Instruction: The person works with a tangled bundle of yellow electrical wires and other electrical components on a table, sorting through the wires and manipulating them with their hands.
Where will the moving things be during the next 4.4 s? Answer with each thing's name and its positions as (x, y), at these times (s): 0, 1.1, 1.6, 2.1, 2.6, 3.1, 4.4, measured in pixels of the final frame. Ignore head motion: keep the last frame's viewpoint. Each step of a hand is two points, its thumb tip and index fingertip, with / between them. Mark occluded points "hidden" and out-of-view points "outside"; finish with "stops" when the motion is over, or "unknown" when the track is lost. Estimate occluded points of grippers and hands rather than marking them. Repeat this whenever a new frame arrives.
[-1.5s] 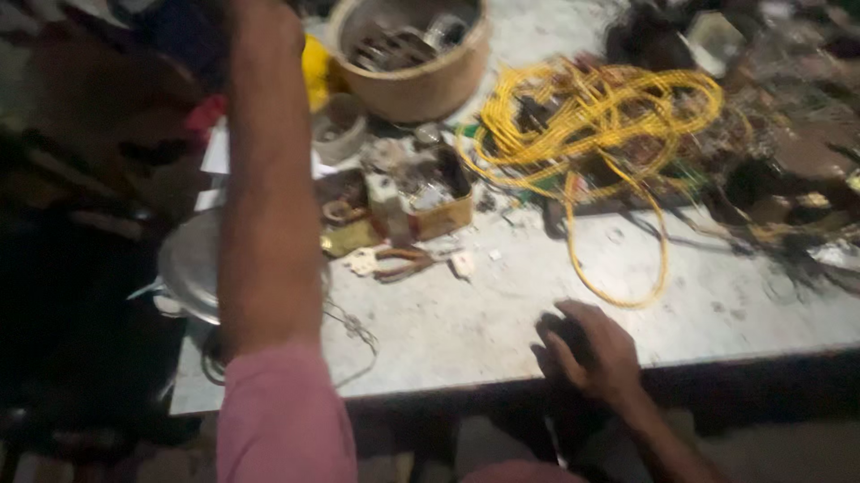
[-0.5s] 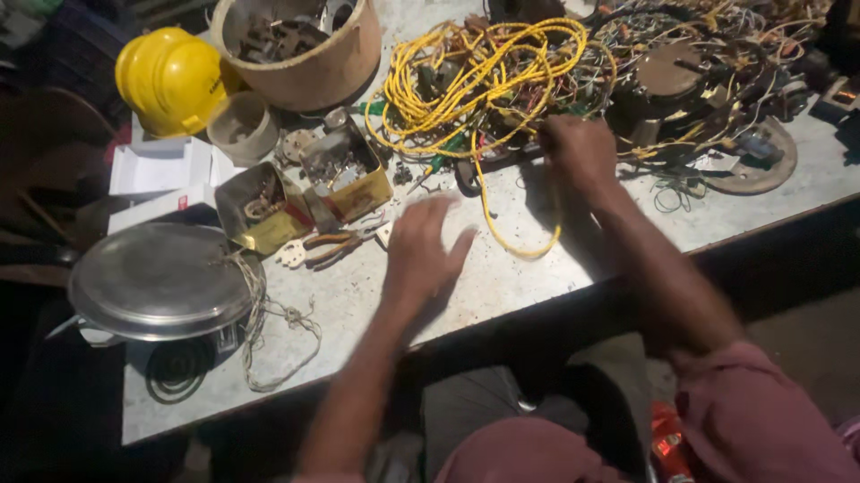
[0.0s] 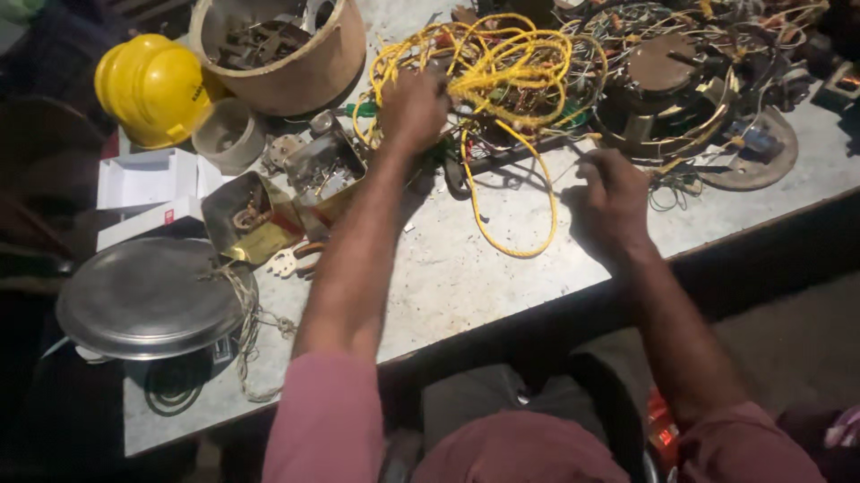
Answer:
tangled yellow wire bundle: (470, 87) (378, 225) (373, 236) (349, 264) (358, 276) (362, 292) (362, 297)
black tape-wrapped cable: hidden (548, 242) (572, 258) (617, 272) (617, 269) (571, 280) (585, 314)
left hand: (441, 97)/(439, 79) (365, 252)/(327, 224) (460, 295)/(457, 272) (296, 277)/(282, 269) (459, 386)/(422, 298) (542, 342)/(544, 324) (549, 344)/(553, 329)
right hand: (580, 175)/(583, 168) (655, 234)/(658, 210) (695, 245)/(693, 228) (713, 236)/(717, 221) (683, 215)/(693, 197) (643, 279)/(653, 254) (576, 364)/(564, 353)

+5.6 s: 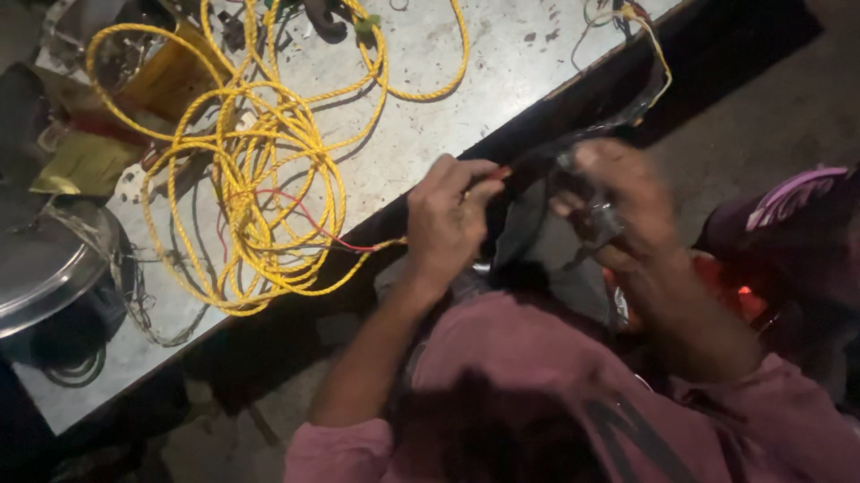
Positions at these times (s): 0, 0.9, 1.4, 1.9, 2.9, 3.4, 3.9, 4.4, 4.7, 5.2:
tangled yellow wire bundle: (262, 181) (272, 146) (271, 139) (259, 130) (278, 131) (276, 134) (274, 157) (281, 168) (268, 161) (288, 148)
black tape-wrapped cable: (558, 145) (549, 33) (558, 8) outside outside outside outside outside outside (450, 20)
left hand: (497, 180)/(492, 162) (507, 18)/(505, 8) (480, 7)/outside outside (498, 1)/(510, 14) outside/(498, 9) outside outside outside outside
right hand: (594, 150)/(576, 162) (563, 64)/(551, 81) (673, 41)/(660, 47) (619, 61)/(632, 20) outside outside outside outside (480, 19)/outside (441, 60)/(470, 43)

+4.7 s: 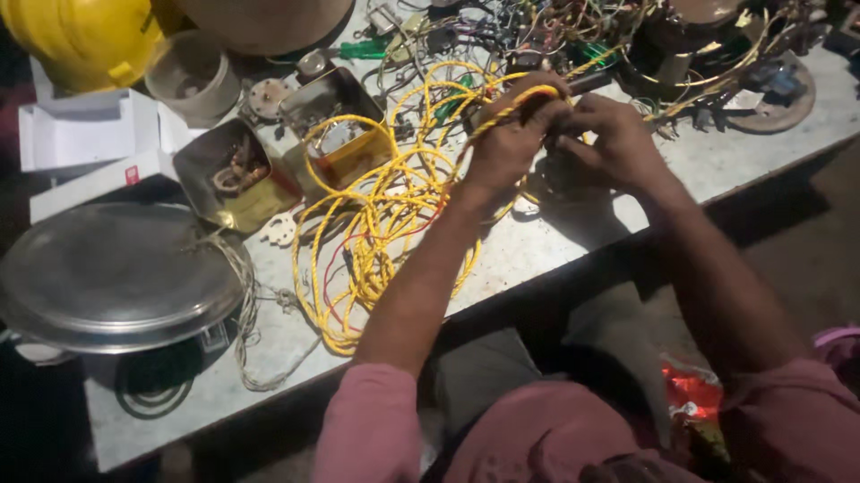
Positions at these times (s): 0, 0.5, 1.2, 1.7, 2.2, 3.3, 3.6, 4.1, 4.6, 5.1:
tangled yellow wire bundle: (376, 228) (397, 220) (390, 217) (396, 214) (392, 209) (387, 204) (393, 216) (391, 211) (381, 222) (380, 222)
black tape-wrapped cable: (562, 127) (558, 142) (597, 142) (616, 122) (595, 115) (583, 109) (590, 116) (573, 107) (575, 124) (575, 140)
left hand: (567, 107)/(567, 94) (568, 99)/(546, 106) (579, 121)/(589, 102) (589, 135)/(589, 120) (571, 103)/(570, 109) (580, 119)/(576, 97) (578, 125)/(579, 108) (573, 116)/(569, 95) (568, 128)/(568, 116) (574, 129)/(571, 117)
right hand: (567, 145)/(561, 125) (545, 169)/(574, 160) (620, 123)/(608, 128) (654, 110)/(648, 120) (648, 112)/(649, 112) (593, 122)/(600, 107) (598, 120)/(606, 100) (591, 116)/(588, 96) (588, 128)/(606, 100) (588, 128)/(594, 114)

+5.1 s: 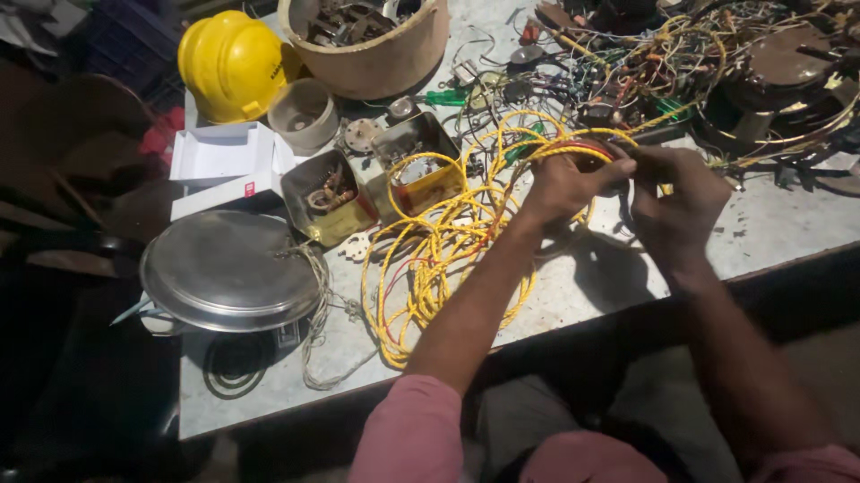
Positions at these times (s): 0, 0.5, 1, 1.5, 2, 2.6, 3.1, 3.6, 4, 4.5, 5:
tangled yellow wire bundle: (437, 241) (440, 234) (450, 236) (452, 233) (451, 234) (453, 236) (448, 237) (444, 236) (442, 239) (447, 237) (451, 238)
black tape-wrapped cable: (626, 174) (635, 178) (644, 186) (643, 179) (646, 193) (643, 186) (630, 185) (665, 196) (675, 176) (673, 175) (670, 170)
left hand: (626, 166)/(624, 155) (623, 168)/(621, 157) (632, 165)/(631, 163) (634, 161)/(634, 154) (641, 174)/(639, 165) (642, 159)/(639, 153) (635, 156)/(628, 163) (634, 156)/(625, 152) (636, 172)/(622, 145) (643, 172)/(628, 154) (654, 182)/(638, 144)
right hand: (639, 163)/(645, 150) (639, 170)/(645, 157) (654, 163)/(651, 162) (658, 170)/(650, 160) (651, 176)/(645, 178) (653, 171)/(648, 163) (637, 196)/(638, 184) (692, 184)/(695, 181) (682, 167)/(693, 157) (686, 175)/(691, 156) (675, 205)/(676, 151)

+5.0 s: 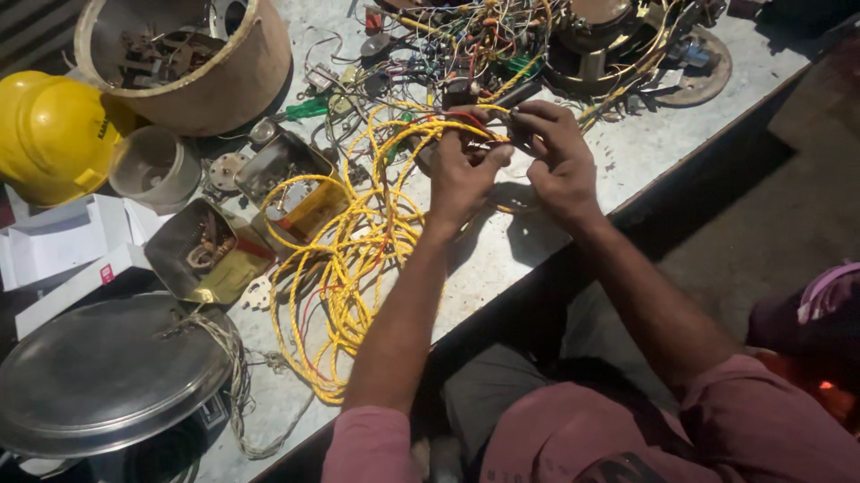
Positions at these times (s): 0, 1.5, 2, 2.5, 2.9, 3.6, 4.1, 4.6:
black tape-wrapped cable: (520, 134) (525, 150) (540, 143) (525, 138) (529, 142) (540, 122) (530, 139) (531, 141)
left hand: (511, 149)/(486, 118) (495, 142)/(492, 137) (514, 155)/(509, 145) (508, 148)/(499, 148) (504, 151)/(501, 152) (447, 133)/(448, 117) (502, 143)/(496, 104) (520, 154)/(503, 153)
right hand: (536, 164)/(518, 116) (525, 147)/(524, 141) (545, 113)/(547, 113) (528, 132)/(527, 118) (533, 140)/(536, 124) (547, 111)/(552, 98) (537, 142)/(538, 126) (530, 133)/(542, 125)

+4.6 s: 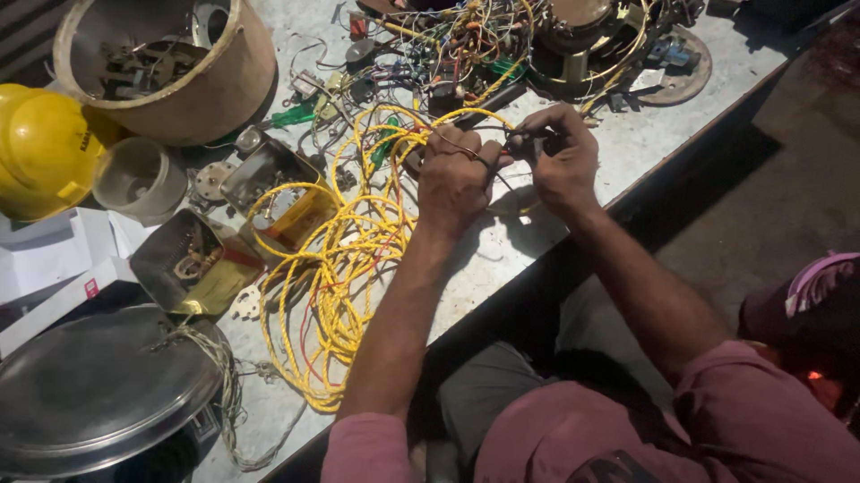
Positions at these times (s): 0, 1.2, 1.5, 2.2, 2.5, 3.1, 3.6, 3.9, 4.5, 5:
black tape-wrapped cable: (520, 145) (544, 118) (533, 124) (519, 153) (519, 154) (510, 169) stops
left hand: (509, 157)/(493, 155) (494, 178)/(504, 163) (503, 169)/(498, 148) (504, 171)/(501, 160) (499, 173)/(501, 162) (498, 177)/(500, 163) (495, 177)/(498, 163) (495, 183)/(503, 163) (498, 161)/(504, 140) (503, 156)/(508, 161)
right hand: (519, 136)/(531, 129) (528, 114)/(553, 103) (520, 121)/(537, 106) (518, 158)/(521, 117) (521, 156)/(519, 134) (523, 185)/(514, 162) (524, 178)/(518, 156) (535, 162)/(520, 146) (526, 158)/(510, 149) (531, 167)/(515, 156)

